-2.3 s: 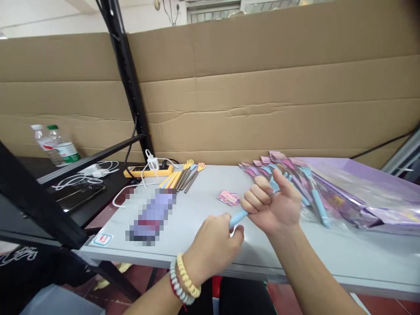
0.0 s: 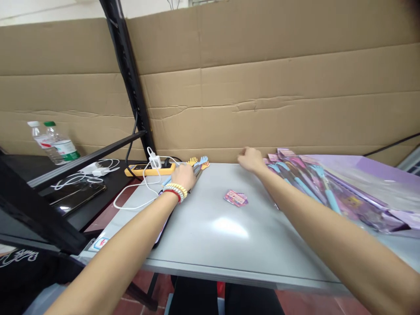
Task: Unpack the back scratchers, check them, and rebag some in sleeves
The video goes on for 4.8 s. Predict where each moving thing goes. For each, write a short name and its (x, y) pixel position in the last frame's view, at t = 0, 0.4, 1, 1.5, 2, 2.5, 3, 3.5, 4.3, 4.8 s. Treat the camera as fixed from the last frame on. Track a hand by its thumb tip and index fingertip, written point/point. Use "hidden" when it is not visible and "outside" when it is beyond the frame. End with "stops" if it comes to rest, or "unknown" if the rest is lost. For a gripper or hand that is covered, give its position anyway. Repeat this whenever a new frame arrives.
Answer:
purple back scratcher with metal shaft: hidden (276, 180) (270, 179) (307, 307) (246, 290) (244, 289) (225, 287) (191, 246) (257, 271) outside
purple handle grip: hidden hidden (281, 213) outside (215, 306) (215, 310) (196, 304) (171, 281) (230, 298) outside
clear plastic sleeve: hidden (276, 181) (269, 176) (324, 296) (277, 299) (269, 293) (235, 280) (210, 215) (289, 238) (330, 233)
small pink label card: hidden hidden hidden (385, 259) (333, 299) (316, 282) (361, 262) (234, 198) (246, 213) (246, 213)
left hand: (195, 172)/(190, 174) (199, 175)/(196, 172) (272, 209)/(266, 213) outside (214, 311)/outside outside (196, 310)/outside (179, 292)/(164, 314) (238, 313)/(223, 314) (222, 292)/(238, 303)
right hand: (239, 158)/(239, 156) (267, 178)/(273, 180) (275, 176)/(279, 191) (346, 269)/(333, 243) (360, 307)/(360, 302) (368, 308)/(332, 289) (377, 279)/(373, 260) (245, 201)/(239, 201) (264, 267)/(254, 256) (288, 297)/(261, 248)

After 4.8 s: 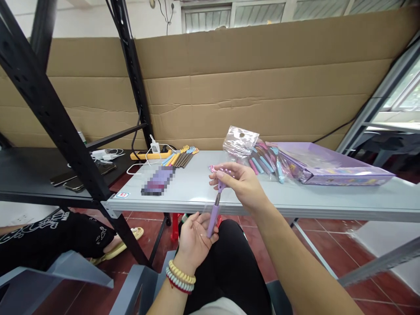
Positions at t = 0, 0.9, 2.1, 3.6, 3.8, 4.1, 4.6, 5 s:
purple back scratcher with metal shaft: (219, 196) (190, 196) (225, 199) (200, 155) (200, 154) (198, 155) stops
purple handle grip: (213, 221) (184, 217) (213, 216) hidden (168, 159) stops
clear plastic sleeve: (236, 151) (320, 101) hidden hidden hidden hidden hidden hidden
left hand: (200, 213)/(209, 216) (184, 219)/(189, 226) (214, 219)/(217, 225) (182, 150)/(176, 151) (196, 160)/(192, 157) (194, 160)/(191, 158) (196, 156)/(194, 156) (201, 166)/(198, 164)
right hand: (217, 172)/(215, 169) (379, 85)/(367, 81) (219, 181)/(223, 193) (198, 142)/(196, 142) (194, 149)/(195, 150) (194, 153)/(200, 152) (236, 151)/(237, 151) (232, 161)/(241, 162)

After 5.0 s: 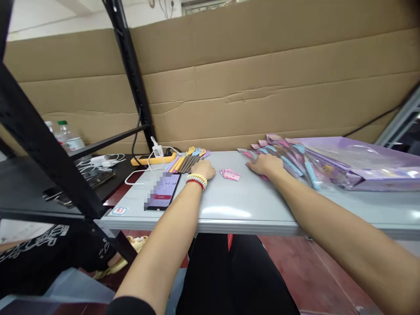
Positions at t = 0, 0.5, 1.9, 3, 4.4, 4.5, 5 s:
pink back scratcher with metal shaft: (254, 160) (249, 159) (266, 175) (269, 181) (265, 177) stops
pink handle grip: hidden hidden (258, 195) (249, 191) (244, 187) (245, 188) (246, 190)
clear plastic sleeve: (254, 161) (249, 159) (265, 174) (264, 181) (263, 174) stops
small pink label card: (242, 151) (237, 149) (274, 148) (297, 158) (301, 153) (302, 152) (297, 153)
left hand: (211, 170)/(207, 167) (221, 160)/(217, 162) (254, 216)/(246, 196) (218, 193)/(222, 182) (236, 195)/(234, 189) (236, 195)/(235, 189) (239, 197)/(237, 195)
right hand: (247, 163)/(257, 164) (250, 164)/(251, 166) (261, 174)/(264, 181) (261, 175)/(266, 181) (265, 177)/(264, 177) (265, 176)/(264, 178) (262, 175)/(263, 178)

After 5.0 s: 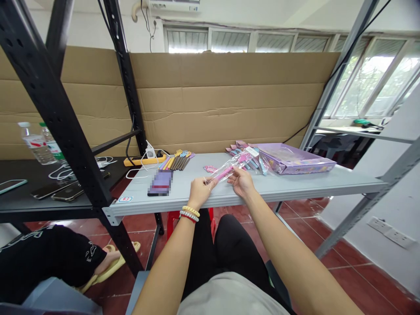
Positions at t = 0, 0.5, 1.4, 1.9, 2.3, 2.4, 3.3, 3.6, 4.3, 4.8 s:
pink back scratcher with metal shaft: (233, 166) (233, 167) (237, 164) (194, 164) (197, 166) stops
pink handle grip: (222, 175) (222, 175) (217, 172) (192, 171) (194, 173) stops
clear plastic sleeve: (232, 165) (233, 165) (262, 154) (303, 137) (264, 174) (251, 201) (214, 206) (206, 225) (209, 223) (216, 216)
small pink label card: (252, 152) (252, 152) (292, 138) (305, 153) (316, 166) (302, 173) (219, 193) (213, 199) (218, 206) (222, 205)
left hand: (218, 180)/(217, 180) (217, 179)/(216, 181) (211, 174)/(209, 176) (192, 174)/(192, 174) unknown
right hand: (232, 166)/(232, 168) (232, 166)/(233, 168) (283, 141)/(285, 139) (368, 144)/(365, 144) (307, 163)/(309, 164) (289, 171)/(292, 173) (218, 200)/(218, 206) (218, 196)/(222, 191) (224, 199)/(223, 200) (226, 199)/(224, 202)

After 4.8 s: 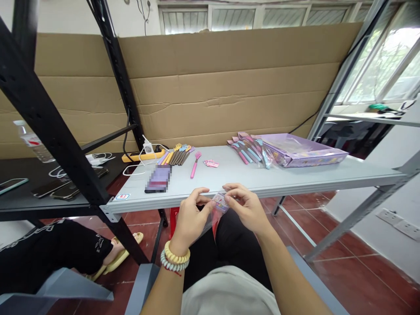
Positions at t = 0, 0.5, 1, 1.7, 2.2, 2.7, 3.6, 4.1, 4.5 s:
clear plastic sleeve: (213, 214) (209, 217) (201, 215) (210, 198) (263, 163) (295, 103) (288, 143) hidden hidden
small pink label card: (220, 203) (231, 194) (222, 151) (211, 163) stops
left hand: (213, 201)/(210, 191) (209, 204)/(209, 194) (203, 199)/(200, 191) (209, 192)/(204, 182) (194, 182)/(187, 175) (172, 182)/(168, 182) (184, 179)/(184, 173) (205, 186)/(198, 173) (202, 182)/(197, 177)
right hand: (225, 196)/(223, 200) (238, 189)/(237, 192) (224, 147)/(227, 153) (228, 200)/(226, 186) (273, 156)/(270, 161) (300, 129)/(303, 129) (290, 136)/(290, 135) (223, 156)/(223, 152) (224, 156)/(223, 158)

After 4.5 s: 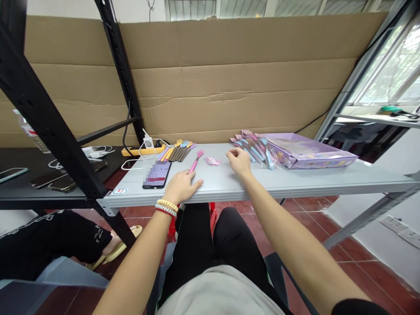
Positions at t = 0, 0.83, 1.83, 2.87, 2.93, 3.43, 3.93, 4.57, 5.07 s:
pink back scratcher with metal shaft: (198, 159) (235, 193) (234, 198) (271, 183) (273, 183) (333, 203) (322, 217) (250, 205) (236, 193)
pink handle grip: (194, 167) (215, 206) (211, 216) (223, 219) (226, 222) (246, 262) (178, 236) (199, 231) (207, 215)
left hand: (202, 180)/(197, 174) (217, 206)/(219, 198) (221, 210)/(219, 219) (240, 231)/(230, 225) (244, 237)/(232, 228) (261, 281)/(247, 281) (195, 236)/(189, 240) (206, 225)/(198, 240) (212, 210)/(213, 219)
right hand: (226, 154)/(225, 156) (254, 168)/(246, 185) (225, 188)/(231, 205) (233, 194)/(245, 206) (234, 194)/(248, 207) (270, 230)/(292, 243) (345, 203)/(333, 226) (291, 174)/(283, 178) (228, 197)/(226, 196)

